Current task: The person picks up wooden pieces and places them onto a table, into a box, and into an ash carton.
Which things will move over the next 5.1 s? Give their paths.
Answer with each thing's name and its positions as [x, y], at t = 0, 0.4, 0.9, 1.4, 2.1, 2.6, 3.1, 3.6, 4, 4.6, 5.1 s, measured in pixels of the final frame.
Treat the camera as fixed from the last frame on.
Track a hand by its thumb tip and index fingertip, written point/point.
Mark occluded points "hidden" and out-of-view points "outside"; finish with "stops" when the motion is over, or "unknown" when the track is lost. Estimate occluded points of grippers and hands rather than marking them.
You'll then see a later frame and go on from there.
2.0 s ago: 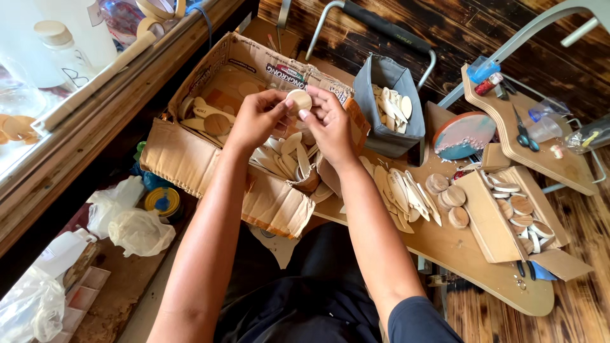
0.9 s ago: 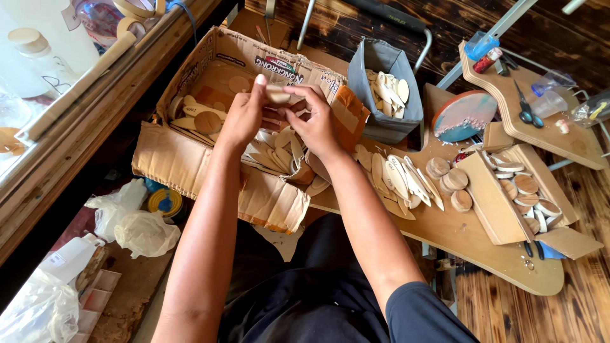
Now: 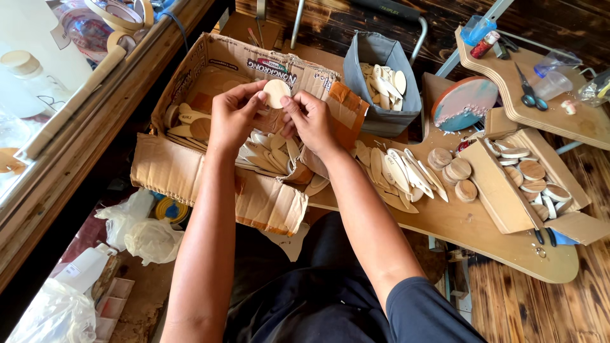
round wooden disc: [276, 93] [276, 92] [273, 98] [270, 93] [273, 93] [274, 95] [277, 97] [278, 94] [279, 95] [470, 167] [478, 184]
left hand: [265, 94]/[265, 83] [264, 93]/[265, 85] [271, 105]/[274, 98] [262, 93]/[261, 87] [261, 91]/[266, 76] [271, 99]/[267, 79] [263, 94]/[266, 87] [264, 95]/[266, 78] [269, 100]/[268, 79] [258, 92]/[266, 90] [263, 109]/[272, 102]
right hand: [284, 97]/[283, 110] [293, 93]/[283, 108] [272, 106]/[278, 102] [283, 99]/[282, 95] [284, 102]/[286, 91] [285, 101]/[277, 113] [299, 92]/[291, 82] [293, 96]/[287, 89] [287, 101]/[288, 87] [455, 177]/[457, 170] [484, 199]/[483, 183]

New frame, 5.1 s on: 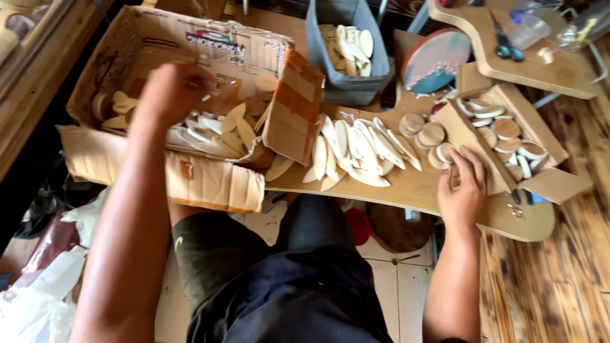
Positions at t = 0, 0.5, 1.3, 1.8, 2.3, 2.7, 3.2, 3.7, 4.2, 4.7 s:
round wooden disc with striped grain: [266, 82] [266, 82] [228, 82] [217, 78] [220, 74] [219, 77] [215, 86] [211, 90] [214, 89] [217, 85]
left hand: [203, 91]/[214, 82] [256, 98]/[256, 90] [214, 84]/[215, 75] [215, 87]/[211, 73] [215, 91]/[204, 55] [214, 93]/[206, 54] [222, 98]/[215, 79] [228, 99]/[214, 97] [194, 70]/[213, 78] [208, 81]/[213, 66]
right hand: [453, 167]/[450, 151] [321, 123]/[310, 113] [235, 70]/[230, 76] [232, 78]/[223, 69] [230, 89]/[224, 64] [228, 95]/[229, 61] [226, 101]/[222, 67] [222, 109]/[220, 76] [222, 106]/[222, 75] [218, 103]/[222, 81]

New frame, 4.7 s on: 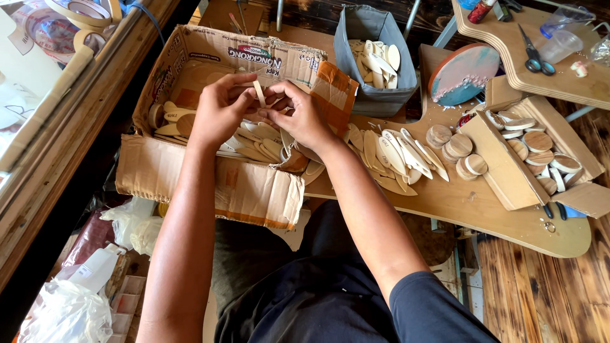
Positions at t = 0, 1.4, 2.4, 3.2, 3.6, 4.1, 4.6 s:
left hand: [253, 90]/[258, 77] [256, 98]/[261, 93] [253, 95]/[263, 99] [260, 92]/[263, 97] [257, 96]/[263, 100] [254, 96]/[258, 102] [263, 97]/[261, 97]
right hand: [259, 110]/[263, 90] [261, 110]/[268, 80] [259, 112]/[274, 80] [258, 113]/[269, 82] [261, 113]/[268, 81] [264, 110]/[269, 74] [258, 110]/[262, 77]

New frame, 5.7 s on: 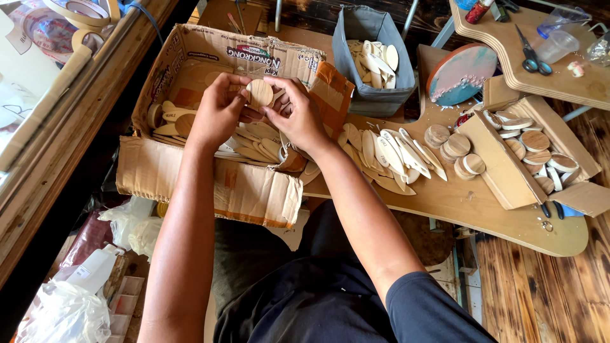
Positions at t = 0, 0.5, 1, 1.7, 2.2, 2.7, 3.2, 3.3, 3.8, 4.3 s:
left hand: [247, 92]/[253, 81] [269, 106]/[264, 91] [257, 97]/[263, 99] [253, 97]/[259, 98] [251, 94]/[255, 88] [262, 107]/[258, 76] [260, 111]/[257, 77] [258, 111]/[254, 77] [261, 109]/[254, 74] [252, 87]/[253, 109]
right hand: [264, 107]/[266, 74] [261, 110]/[264, 77] [262, 108]/[269, 77] [277, 92]/[273, 87] [268, 99]/[270, 89] [268, 105]/[270, 85] [270, 105]/[276, 75] [269, 105]/[276, 75] [268, 104]/[272, 73] [267, 100]/[265, 91]

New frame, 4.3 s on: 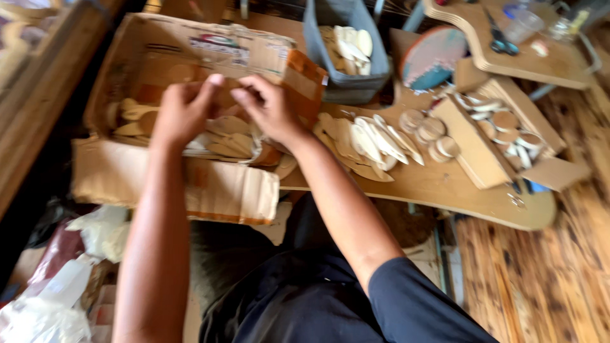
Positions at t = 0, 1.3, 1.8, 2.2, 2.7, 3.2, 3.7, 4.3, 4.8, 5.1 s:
round wooden disc with striped grain: [227, 92] [446, 147] stops
round tan wooden disc: hidden [273, 84] [273, 84] [264, 87] [253, 90] [212, 76] [215, 81] [213, 73] [213, 72] [213, 78]
left hand: [219, 80]/[223, 102] [227, 102]/[228, 103] [210, 105]/[223, 103] [218, 114]/[218, 110] [217, 106]/[219, 103] [202, 75]/[214, 84] [199, 73]/[211, 87] [205, 76]/[203, 59] [211, 83]/[195, 50] [208, 84]/[203, 63]
right hand: [235, 92]/[233, 83] [443, 157]/[448, 145] [393, 132]/[390, 119] [256, 92]/[245, 92] [268, 107]/[261, 92] [218, 89]/[201, 62] [221, 77]/[226, 75] [226, 76]/[223, 70] [226, 81]/[228, 73] [217, 88]/[220, 70]

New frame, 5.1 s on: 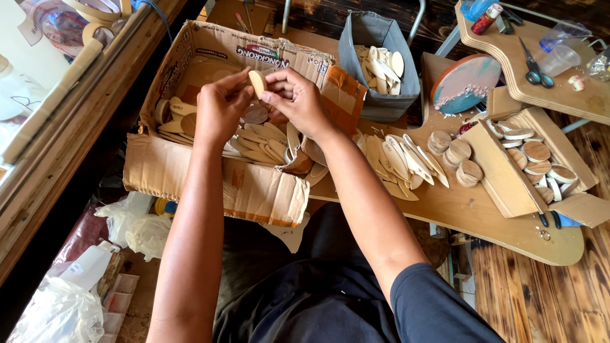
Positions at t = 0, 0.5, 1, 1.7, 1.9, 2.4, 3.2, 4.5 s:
round tan wooden disc: [257, 84] [258, 83] [258, 83] [262, 84] [259, 87] [257, 85] [309, 78] [484, 169]
left hand: [252, 89]/[250, 69] [254, 88]/[255, 65] [260, 98]/[256, 66] [252, 88]/[253, 72] [244, 85]/[247, 78] [257, 88]/[256, 74] [250, 91]/[252, 100] [256, 123]/[255, 100]
right hand: [262, 93]/[265, 76] [258, 99]/[262, 76] [261, 99]/[263, 84] [264, 94]/[270, 64] [268, 88]/[268, 74] [252, 104]/[260, 81] [306, 76]/[294, 63] [346, 132]/[337, 126]

